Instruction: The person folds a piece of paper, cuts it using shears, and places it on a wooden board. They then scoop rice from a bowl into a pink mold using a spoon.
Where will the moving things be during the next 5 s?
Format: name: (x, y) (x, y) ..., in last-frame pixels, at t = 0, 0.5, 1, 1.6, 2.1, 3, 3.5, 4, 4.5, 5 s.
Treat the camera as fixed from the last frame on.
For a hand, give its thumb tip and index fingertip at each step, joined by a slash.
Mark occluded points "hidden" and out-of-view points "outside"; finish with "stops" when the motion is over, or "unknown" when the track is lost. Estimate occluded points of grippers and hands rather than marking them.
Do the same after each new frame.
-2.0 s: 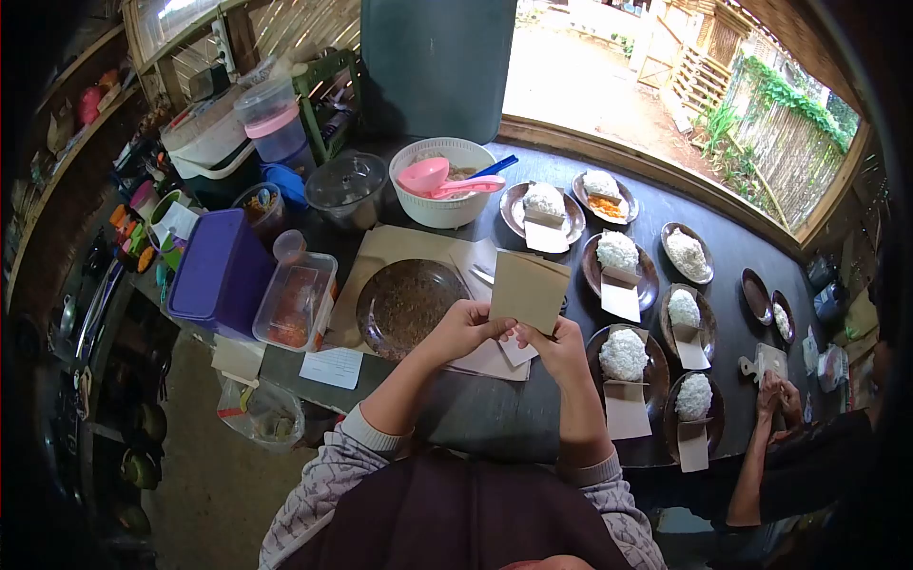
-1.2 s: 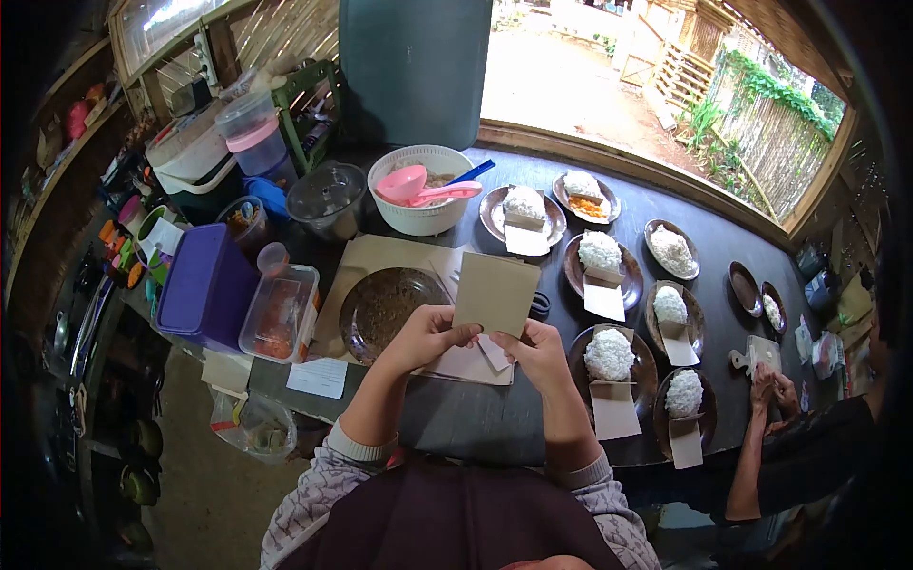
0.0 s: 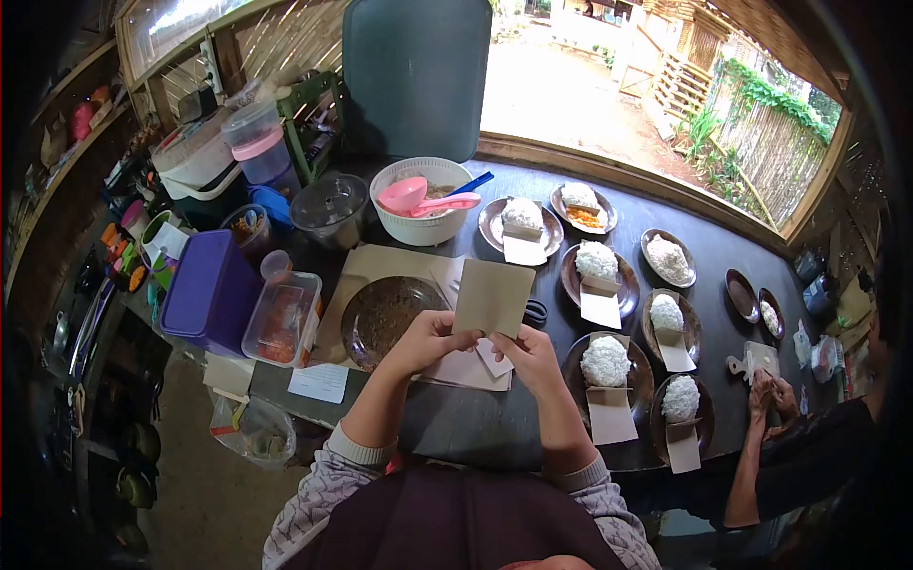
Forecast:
right hand: (494, 334)/(490, 332) (495, 338)/(489, 331) (500, 336)/(496, 326) (511, 331)/(507, 322) (513, 330)/(509, 321) (500, 339)/(497, 331) (499, 337)/(503, 328) (504, 341)/(501, 339) (503, 343)/(503, 341) (511, 343)/(513, 336)

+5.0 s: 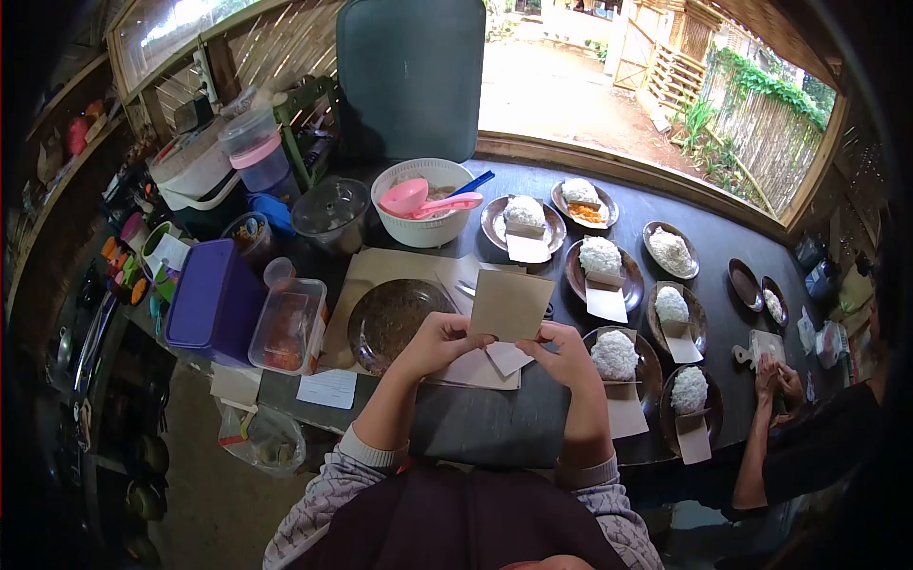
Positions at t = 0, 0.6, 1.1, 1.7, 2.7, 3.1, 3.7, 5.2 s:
brown paper strip with white backing: (511, 305) (501, 301) (509, 308) (501, 320) (496, 314) (494, 315) (504, 322) (496, 317)
left hand: (488, 337)/(494, 333) (485, 335)/(489, 333) (487, 341)/(494, 334) (489, 354)/(494, 355) (481, 350)/(484, 353) (484, 356)/(486, 356) (487, 358)/(491, 360) (481, 355)/(487, 353)
right hand: (520, 342)/(521, 334) (524, 340)/(526, 337) (515, 345)/(513, 335) (506, 350)/(503, 344) (511, 351)/(509, 345) (503, 350)/(499, 346) (500, 359)/(493, 355) (500, 353)/(496, 347)

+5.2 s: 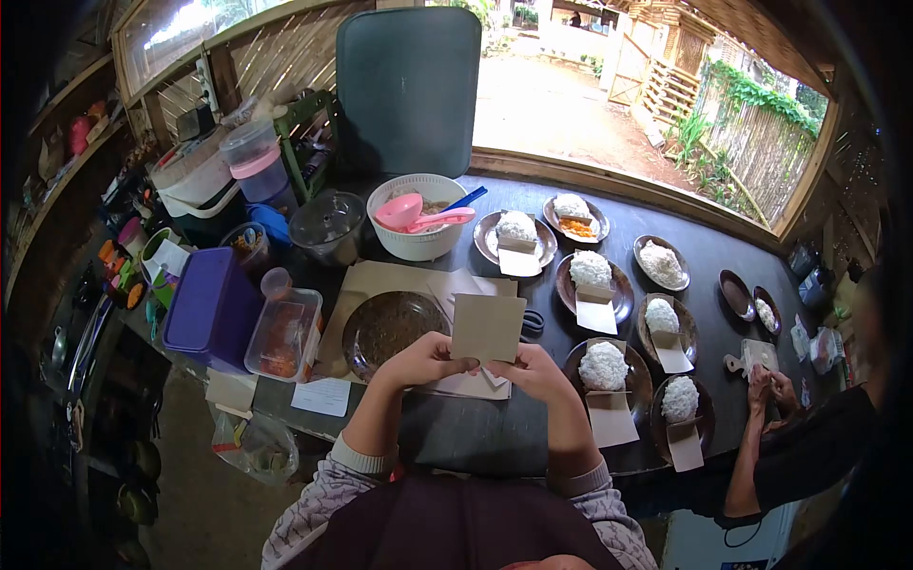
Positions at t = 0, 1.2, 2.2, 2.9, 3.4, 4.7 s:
brown paper strip with white backing: (486, 328) (512, 317) (507, 317) (512, 316) (511, 315) (485, 323)
left hand: (472, 364)/(477, 363) (461, 342)/(460, 347) (460, 347)/(460, 345) (455, 340)/(453, 341) (450, 325)/(449, 338) (473, 359)/(479, 353)
right hand: (490, 363)/(486, 357) (508, 346)/(507, 345) (504, 351)/(503, 349) (507, 347)/(506, 344) (506, 347)/(504, 343) (493, 356)/(491, 354)

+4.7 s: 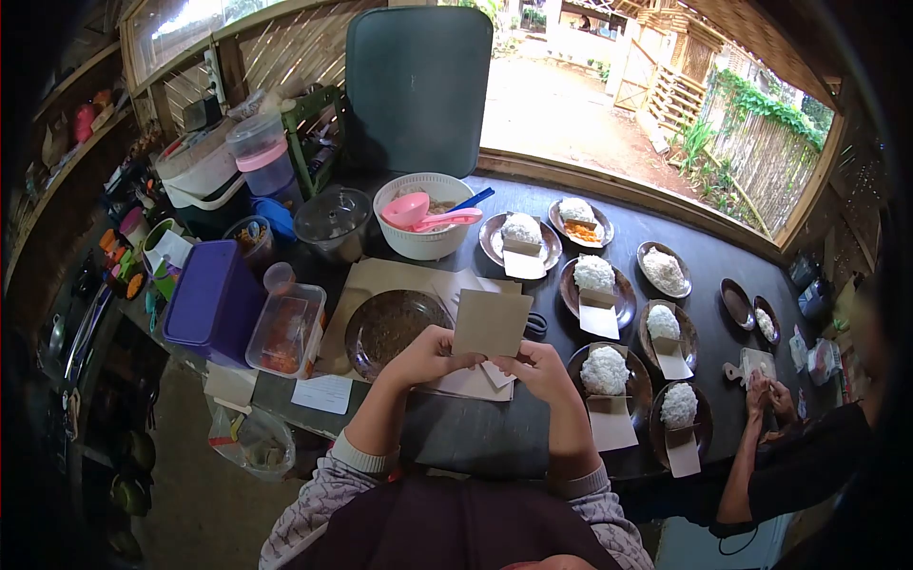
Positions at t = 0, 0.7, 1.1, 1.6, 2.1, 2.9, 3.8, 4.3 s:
brown paper strip with white backing: (491, 325) (493, 316) (493, 320) (494, 314) (498, 341) (487, 344) (485, 344) (481, 336)
left hand: (478, 360)/(484, 355) (467, 342)/(467, 344) (465, 342)/(466, 345) (463, 341)/(462, 346) (468, 337)/(471, 338) (466, 343)/(471, 340) (473, 349)/(479, 336) (459, 332)/(459, 324)
right hand: (498, 358)/(495, 355) (517, 342)/(514, 350) (526, 335)/(516, 335) (518, 346)/(519, 329) (508, 351)/(507, 334) (504, 352)/(505, 342) (500, 353)/(504, 347) (505, 348)/(509, 342)

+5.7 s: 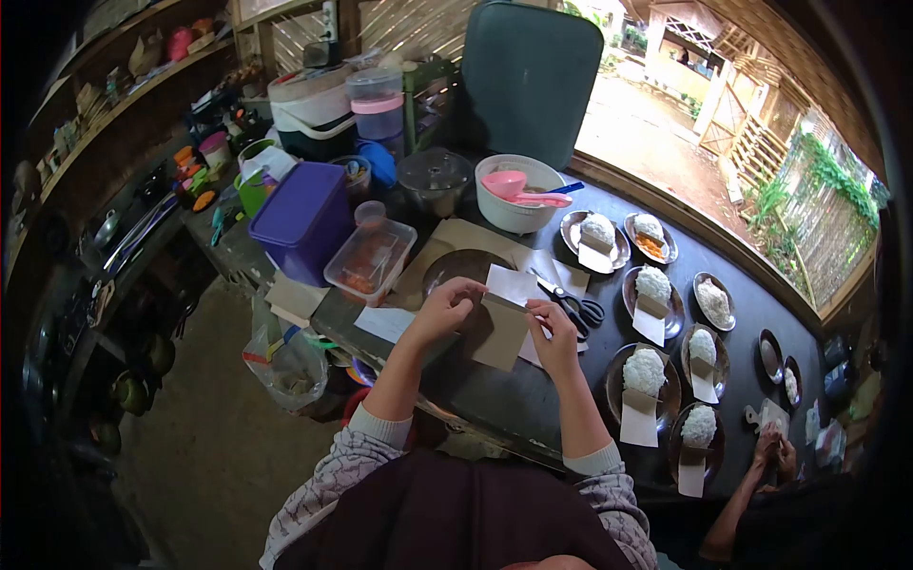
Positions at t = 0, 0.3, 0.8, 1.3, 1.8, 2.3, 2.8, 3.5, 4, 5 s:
brown paper strip with white backing: (504, 312) (478, 298) (471, 291) (476, 292) (477, 292) (475, 293) (472, 294) (468, 286) stops
left hand: (470, 299)/(481, 286) (455, 283)/(463, 273) (452, 285)/(454, 281) (459, 287)/(464, 284) (457, 283)/(462, 281) (457, 283)/(460, 278) (455, 283)/(460, 278) (489, 222)/(504, 213) (516, 194)/(522, 185) (500, 201)/(514, 211)
right hand: (531, 312)/(534, 310) (501, 295)/(504, 287) (489, 299)/(493, 293) (488, 303)/(492, 296) (491, 307)/(491, 296) (489, 304)/(491, 296) (487, 301)/(491, 296) (493, 300)/(497, 290) (538, 213)/(545, 195) (530, 196)/(538, 189)

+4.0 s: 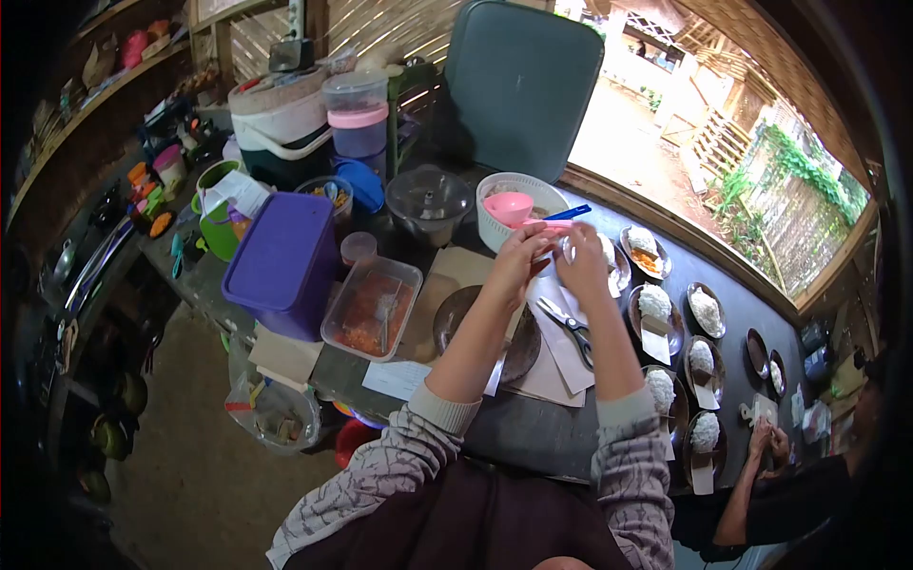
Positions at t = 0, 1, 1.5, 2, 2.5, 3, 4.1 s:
pink rice mold with handle: (524, 217) (525, 230) (497, 240) (495, 243) (493, 247) (495, 248) (480, 250)
rice spoon with blue handle: (552, 218) (552, 218) (552, 218) (546, 221) (542, 218) (549, 195) (546, 192)
left hand: (546, 235)/(547, 222) (520, 238)/(533, 246) (498, 244)/(502, 248) (503, 248)/(503, 251) (504, 246)/(502, 247) (504, 245)/(503, 247) (501, 248)/(501, 235)
right hand: (559, 248)/(564, 228) (560, 237)/(564, 226) (533, 232)/(534, 245) (549, 213)/(552, 206) (544, 224)/(558, 224) (565, 201)/(561, 194) (554, 188)/(552, 189)

